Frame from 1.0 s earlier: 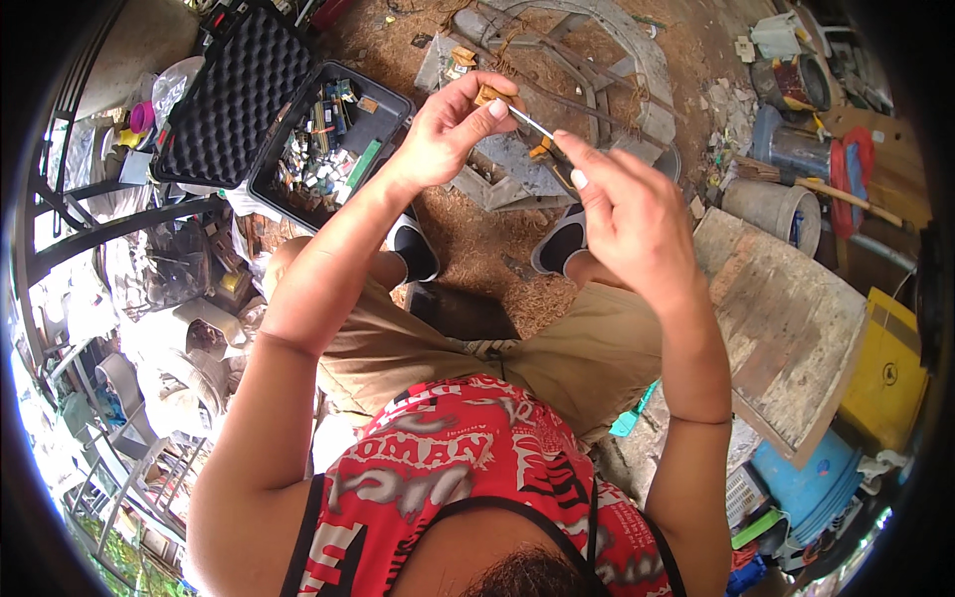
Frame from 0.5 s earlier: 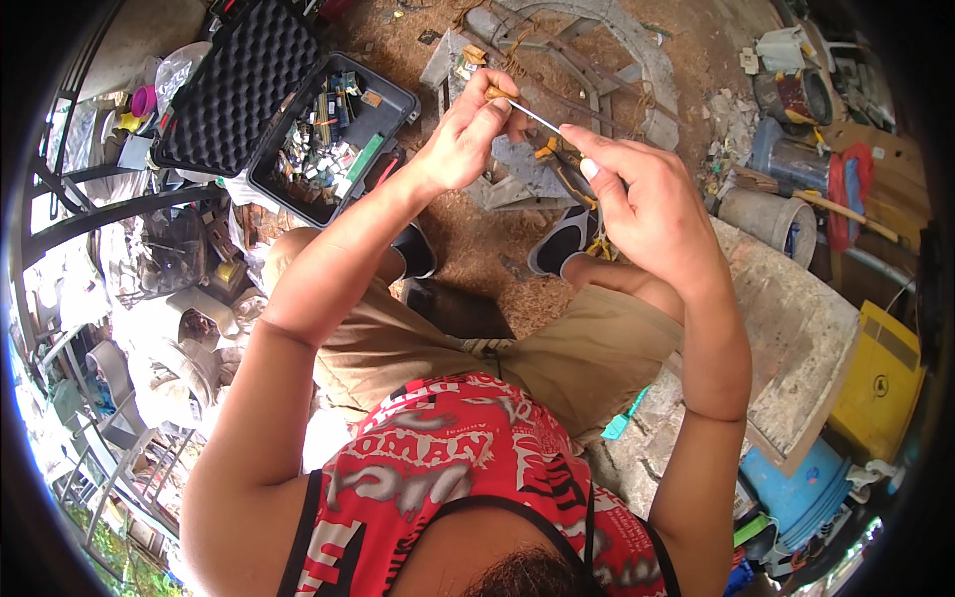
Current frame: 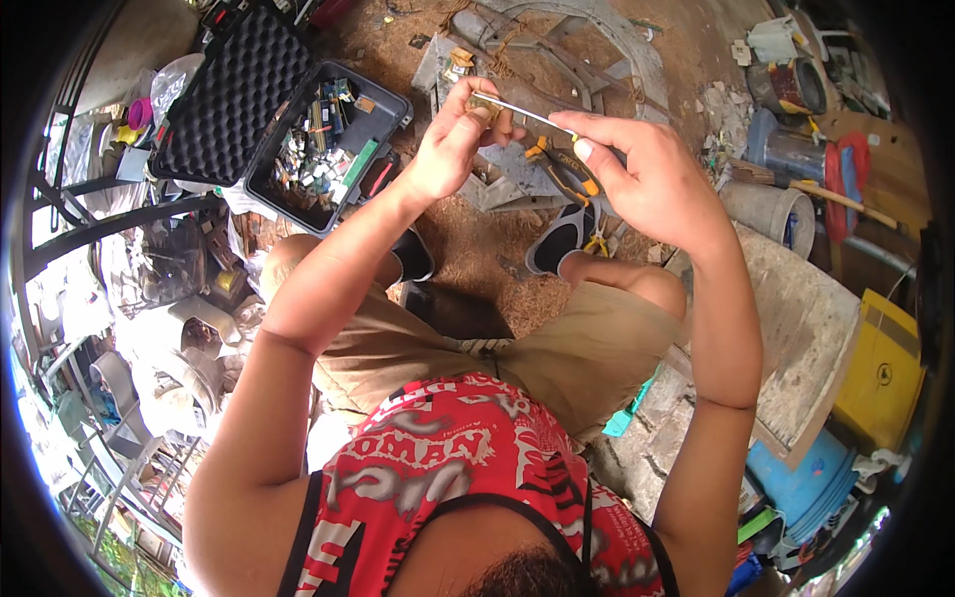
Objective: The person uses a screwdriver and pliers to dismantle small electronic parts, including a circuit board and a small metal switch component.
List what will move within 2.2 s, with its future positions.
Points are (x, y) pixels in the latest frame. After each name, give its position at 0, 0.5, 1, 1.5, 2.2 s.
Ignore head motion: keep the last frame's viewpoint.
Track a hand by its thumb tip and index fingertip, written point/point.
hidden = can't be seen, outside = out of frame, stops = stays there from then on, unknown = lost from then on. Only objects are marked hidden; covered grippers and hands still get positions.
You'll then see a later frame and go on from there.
screwdriver with black and yellow handle: (555, 127) (553, 111) (546, 101) (574, 91) (609, 84)
small orange-brown circuit board: (483, 109) (509, 130) (514, 112) (538, 100) (518, 94)
left hand: (483, 113)/(500, 99) (509, 131)/(532, 99) (518, 120)/(523, 65) (534, 111)/(534, 93) (516, 99)/(513, 86)
right hand: (589, 150)/(566, 123) (534, 141)/(544, 119) (533, 116)/(529, 112) (557, 106)/(553, 102) (582, 100)/(577, 89)

